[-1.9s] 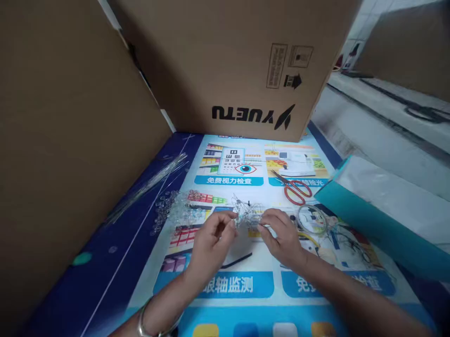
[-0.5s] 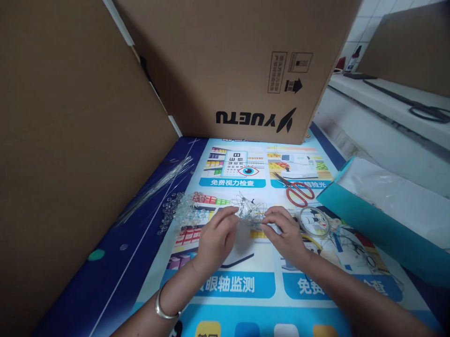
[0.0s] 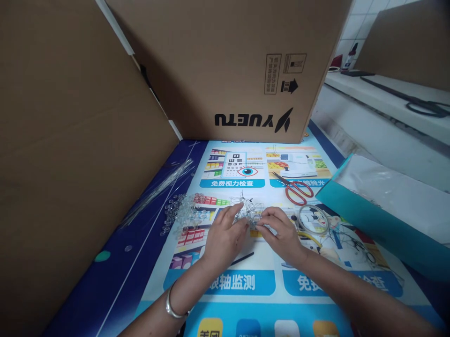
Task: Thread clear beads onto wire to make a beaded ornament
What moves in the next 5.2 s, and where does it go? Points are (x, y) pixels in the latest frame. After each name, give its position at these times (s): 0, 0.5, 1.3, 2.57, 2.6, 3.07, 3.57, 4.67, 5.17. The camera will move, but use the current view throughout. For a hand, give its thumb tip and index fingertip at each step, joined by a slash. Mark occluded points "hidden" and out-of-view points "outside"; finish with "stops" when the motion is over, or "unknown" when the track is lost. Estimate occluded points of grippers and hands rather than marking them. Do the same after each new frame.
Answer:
clear bead and wire ornament: (250, 213) (249, 213) (246, 209) (247, 204) (247, 203) (249, 205) (250, 205) (253, 203) (256, 203)
short black cord: hidden hidden hidden hidden hidden hidden (296, 244) (256, 208) (256, 207)
left hand: (244, 227)/(251, 220) (248, 227)/(251, 224) (240, 216)/(242, 215) (242, 205)/(242, 205) (241, 205)/(241, 204) (242, 206)/(243, 208) (245, 207)/(246, 209) (253, 212)/(255, 214) (252, 215)/(258, 210)
right hand: (263, 226)/(258, 226) (261, 227)/(254, 226) (262, 225)/(256, 223) (303, 217)/(303, 223) (304, 221)/(305, 227) (307, 249)/(308, 252) (304, 239)/(303, 241) (264, 207)/(259, 210) (264, 204)/(260, 206)

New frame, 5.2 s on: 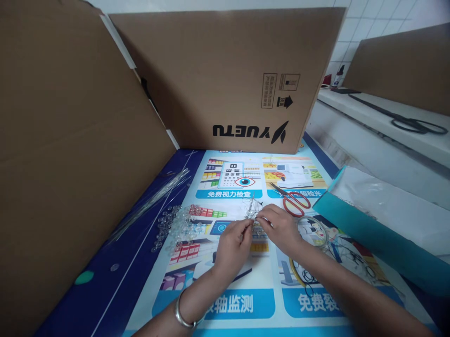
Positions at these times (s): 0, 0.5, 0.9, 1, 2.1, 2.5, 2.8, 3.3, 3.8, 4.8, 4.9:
clear bead and wire ornament: (254, 215) (253, 215) (254, 215) (254, 215) (254, 216) (253, 220) (251, 221) (249, 225) (249, 225) (251, 230) (252, 230)
short black cord: (254, 220) (253, 220) (254, 220) (254, 220) (251, 222) (249, 228) stops
left hand: (250, 228)/(256, 223) (248, 225)/(255, 222) (249, 223)/(255, 219) (248, 224)/(255, 220) (246, 225)/(250, 223) (240, 224)/(245, 223) (247, 229)/(250, 228) (247, 232)/(248, 233) (247, 224)/(245, 228) (249, 224)/(244, 206) (249, 229)/(246, 207)
right hand: (262, 217)/(257, 218) (261, 218)/(256, 219) (260, 220)/(256, 220) (260, 220)/(255, 220) (263, 226)/(257, 228) (255, 237)/(255, 236) (255, 232)/(253, 229) (258, 230)/(254, 228) (259, 228)/(255, 226) (255, 231)/(260, 226) (256, 229)/(262, 224)

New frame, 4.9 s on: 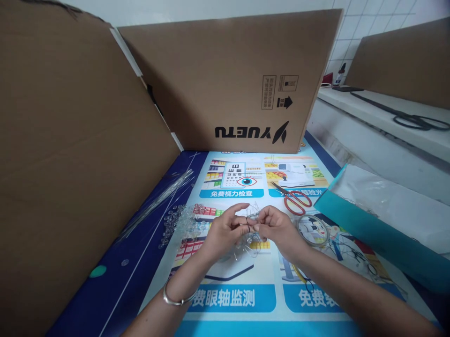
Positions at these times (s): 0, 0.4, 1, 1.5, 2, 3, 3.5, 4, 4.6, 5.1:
clear bead and wire ornament: (252, 227) (254, 225) (251, 228) (249, 228) (251, 229) (250, 212) (250, 215) (250, 213) (250, 214) (253, 219)
left hand: (250, 226)/(247, 206) (246, 233)/(253, 221) (250, 226)/(247, 219) (249, 231)/(242, 226) (255, 232)/(253, 227) (249, 224)/(250, 223) (256, 228)/(257, 234) (255, 233)/(251, 233) (242, 223)/(247, 219) (243, 219)/(248, 217)
right hand: (256, 226)/(262, 222) (257, 229)/(257, 226) (254, 235)/(251, 227) (253, 235)/(249, 226) (255, 233)/(254, 236) (258, 226)/(252, 225) (260, 224)/(255, 224) (253, 249)/(250, 254) (255, 245)/(252, 250) (258, 232)/(252, 232)

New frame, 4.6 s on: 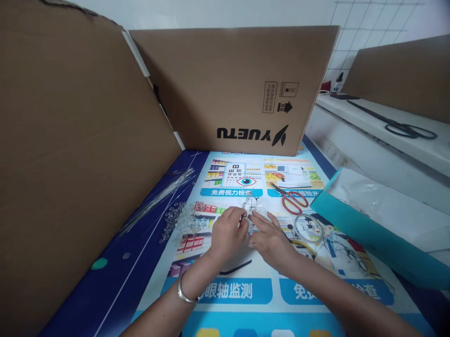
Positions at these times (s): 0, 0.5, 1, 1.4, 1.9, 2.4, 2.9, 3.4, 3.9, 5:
clear bead and wire ornament: (250, 212) (253, 216) (253, 218) (253, 219) (254, 217) (254, 219) (255, 220) (256, 219) (257, 220) (255, 216)
short black cord: (248, 218) (249, 220) (250, 219) (251, 220) (251, 222) (252, 225) stops
left hand: (242, 219)/(247, 215) (243, 215)/(248, 214) (246, 217)/(252, 218) (246, 217)/(253, 220) (247, 221)/(254, 222) (249, 227)/(254, 230) (251, 225)/(255, 227) (253, 226)/(257, 227) (253, 228)/(256, 232) (250, 226)/(252, 226)
right hand: (253, 240)/(251, 245) (257, 227)/(252, 228) (259, 222)/(253, 220) (260, 221)/(255, 222) (257, 223)/(257, 228) (259, 228)/(260, 235) stops

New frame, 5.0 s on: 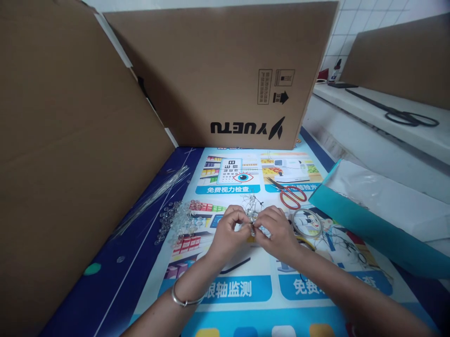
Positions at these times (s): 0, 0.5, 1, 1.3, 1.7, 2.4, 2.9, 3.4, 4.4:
short black cord: (252, 225) (253, 224) (253, 225) (256, 223) (255, 221) (255, 221) (256, 221) (261, 214) (255, 226)
right hand: (258, 227)/(257, 229) (259, 223)/(257, 228) (260, 225)/(257, 232) (261, 221)/(259, 226) (261, 223)/(259, 223) (260, 226)/(258, 229) (263, 220)/(260, 222) (274, 210)/(272, 213) (262, 225)/(260, 228)

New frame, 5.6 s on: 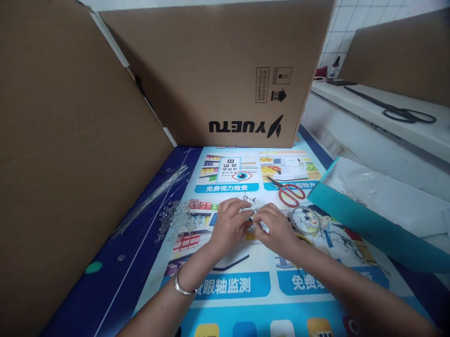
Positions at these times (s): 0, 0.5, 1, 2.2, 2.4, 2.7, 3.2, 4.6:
left hand: (249, 219)/(255, 214) (249, 221)/(255, 210) (239, 217)/(251, 213) (240, 213)/(244, 215) (240, 212)/(245, 215) (239, 213)/(245, 207) (240, 224)/(248, 219) (228, 206)/(232, 208)
right hand: (258, 222)/(255, 225) (255, 227)/(254, 225) (256, 224)/(253, 223) (252, 229)/(252, 222) (250, 230)/(253, 231) (256, 221)/(253, 222) stops

